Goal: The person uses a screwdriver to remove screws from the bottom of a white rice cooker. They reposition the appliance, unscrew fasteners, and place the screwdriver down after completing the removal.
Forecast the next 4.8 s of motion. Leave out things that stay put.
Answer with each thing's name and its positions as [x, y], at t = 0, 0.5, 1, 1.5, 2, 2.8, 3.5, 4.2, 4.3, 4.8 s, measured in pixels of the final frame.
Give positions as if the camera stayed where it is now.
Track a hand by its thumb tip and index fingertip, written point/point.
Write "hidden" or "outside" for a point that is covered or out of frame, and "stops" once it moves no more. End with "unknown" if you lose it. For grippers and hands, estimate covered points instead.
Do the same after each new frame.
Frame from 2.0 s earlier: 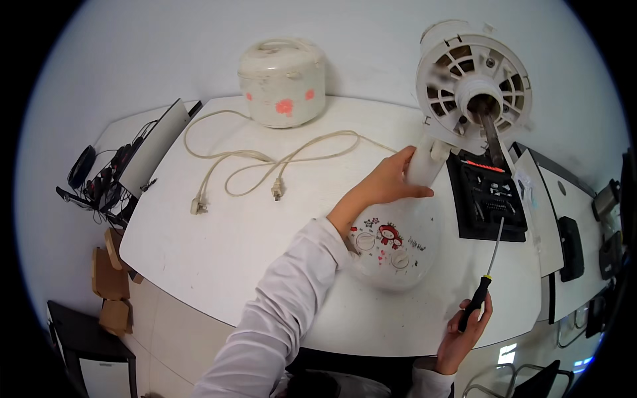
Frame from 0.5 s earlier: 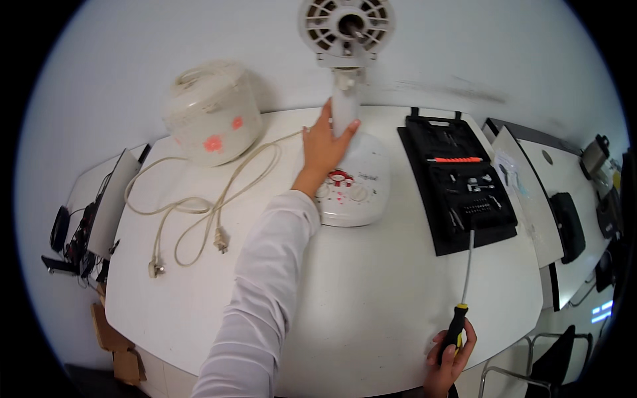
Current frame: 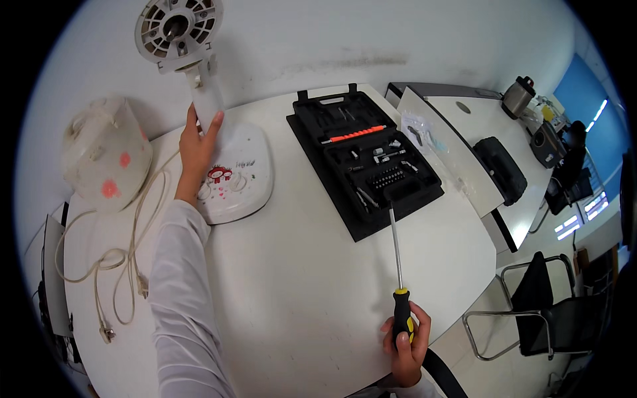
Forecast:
white desk fan without blades: [207, 107] [203, 106] [198, 101] [196, 98] [194, 94] [192, 88] [190, 90] [204, 93] [202, 99] [208, 93]
black and yellow screwdriver: [401, 293] [390, 299] [388, 298] [387, 297] [386, 297] [391, 298] [385, 295] [390, 279] stops
left hand: [220, 114]/[198, 102] [213, 110]/[187, 99] [210, 106]/[186, 99] [208, 101]/[185, 96] [207, 96]/[187, 92] [205, 92]/[183, 90] [203, 94]/[184, 93] [223, 175]/[210, 145] [220, 174]/[212, 148] [219, 167]/[216, 145]
right hand: [402, 331]/[409, 305] [390, 337]/[399, 312] [390, 336]/[399, 309] [390, 335]/[399, 307] [387, 335]/[398, 308] [392, 335]/[401, 308] [384, 333]/[393, 309] [394, 315]/[401, 289] stops

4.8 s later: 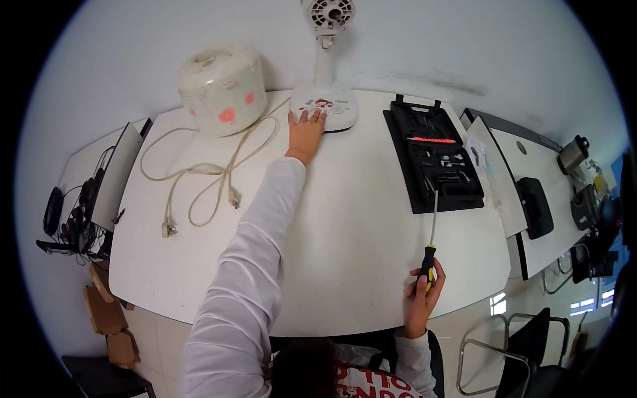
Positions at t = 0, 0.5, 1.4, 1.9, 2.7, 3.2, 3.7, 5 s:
black and yellow screwdriver: [431, 247] [433, 246] [438, 244] [438, 241] [199, 181] [189, 194] [278, 272] [444, 228]
white rice cooker with pink flowers: [223, 91] [223, 91] [223, 91] [223, 91] [223, 91] [223, 91] [223, 91] [250, 88]
rice cooker power cord: [154, 179] [154, 179] [154, 179] [154, 179] [154, 179] [171, 185] [266, 270] [374, 239]
left hand: [320, 129]/[323, 112] [371, 266]/[401, 267] unknown
right hand: [425, 273]/[434, 259] [426, 272]/[435, 258] [431, 268]/[438, 255] [433, 265]/[440, 251] [210, 201]/[212, 185] [197, 211]/[206, 211] [289, 300]/[283, 291] [436, 244]/[438, 239]

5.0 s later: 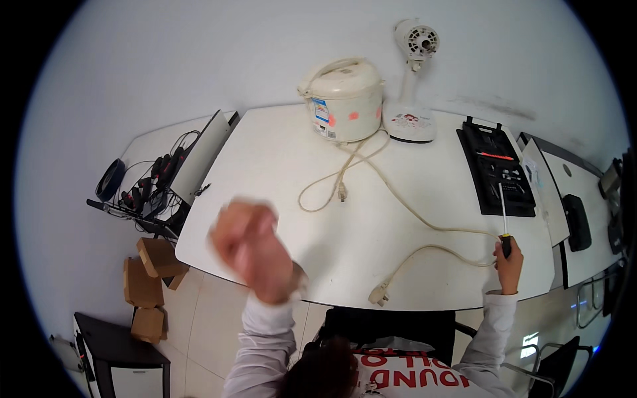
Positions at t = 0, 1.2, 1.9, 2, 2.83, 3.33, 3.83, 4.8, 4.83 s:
black and yellow screwdriver: [505, 229] [488, 229] [493, 229] [493, 230] [502, 234] [502, 238] [504, 238] [515, 246] [516, 249]
white rice cooker with pink flowers: [343, 99] [341, 103] [314, 125] [309, 130] [313, 164] [311, 168] [309, 170] [343, 168] [339, 167]
rice cooker power cord: [453, 231] [439, 230] [437, 239] [437, 242] [438, 248] [434, 249] [430, 251] [418, 274] [418, 274]
left hand: [258, 254]/[244, 228] [315, 99]/[297, 89] [287, 132]/[263, 123] [282, 140]/[258, 131] [313, 227]/[275, 218] [301, 250]/[267, 229] [303, 249]/[267, 229] [357, 264]/[334, 239] [357, 264]/[329, 239]
right hand: [498, 242]/[500, 239] [481, 243]/[486, 234] [483, 242]/[486, 235] [483, 243]/[486, 236] [490, 244]/[490, 237] [491, 248]/[492, 241] [491, 249]/[493, 240] [501, 254]/[506, 243] [502, 255]/[505, 244]

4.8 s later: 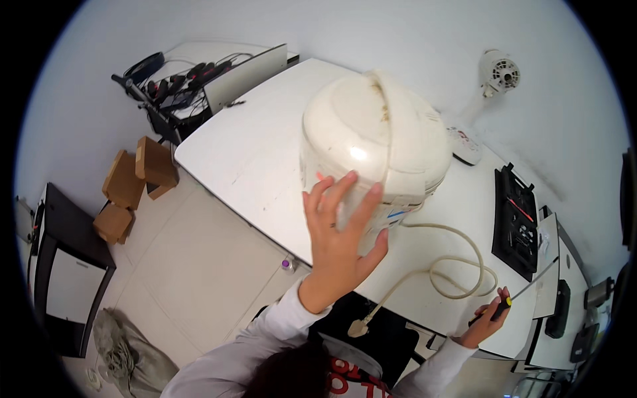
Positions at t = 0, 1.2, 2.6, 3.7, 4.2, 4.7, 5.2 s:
black and yellow screwdriver: [515, 297] [438, 281] [418, 285] [417, 278] [392, 311] [370, 321] [353, 328]
white rice cooker with pink flowers: [375, 147] [369, 162] [374, 178] [385, 175] stops
left hand: [382, 232]/[377, 183] [373, 219]/[366, 149] [380, 219]/[323, 140] [374, 210]/[314, 137] [357, 208]/[315, 133] [332, 208]/[326, 139] [337, 206]/[318, 136]
right hand: [501, 297]/[506, 288] [457, 314]/[468, 282] [450, 314]/[460, 273] [461, 305]/[458, 272] [446, 324]/[431, 302] [437, 336]/[417, 326] [445, 352]/[428, 354]

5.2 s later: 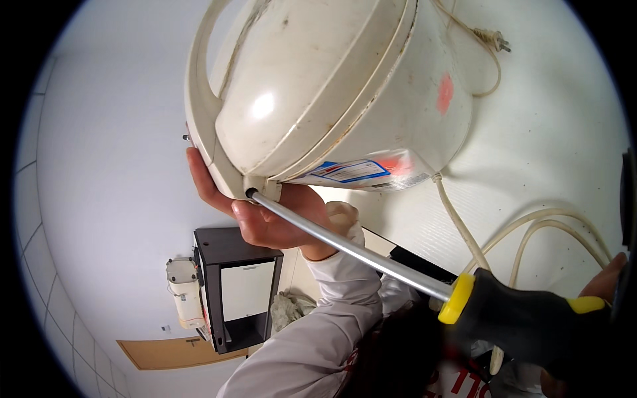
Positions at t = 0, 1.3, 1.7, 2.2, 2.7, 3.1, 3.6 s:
black and yellow screwdriver: [446, 293] [415, 301] [415, 320] [454, 272] [441, 280] [453, 250] [469, 256]
white rice cooker with pink flowers: [330, 90] [330, 85] [331, 80] [323, 90] [322, 79] [318, 80] [310, 82]
left hand: [226, 210]/[189, 148] [222, 205]/[181, 154] [216, 209]/[183, 146] [219, 208]/[198, 145] [204, 190]/[196, 138] [199, 188]/[193, 132] [223, 224]/[197, 174]
right hand: [550, 350]/[537, 339] [531, 361]/[525, 324] [541, 375]/[585, 302] [526, 346]/[556, 271] [528, 348]/[556, 263] [533, 339]/[563, 238] unknown

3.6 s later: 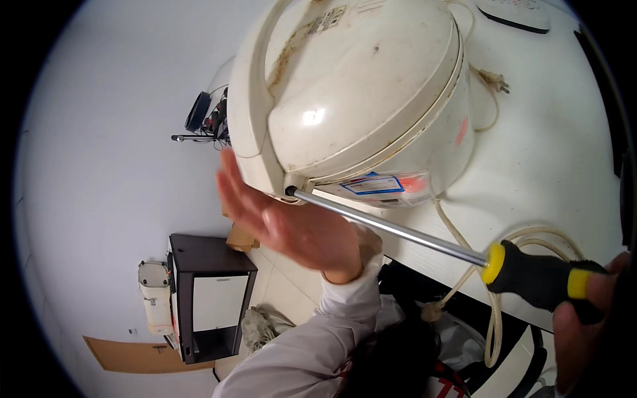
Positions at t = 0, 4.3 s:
black and yellow screwdriver: [476, 259] [480, 236]
left hand: [254, 223]/[220, 171] [509, 316]/[538, 184]
right hand: [558, 360]/[593, 250] [587, 293]/[578, 250]

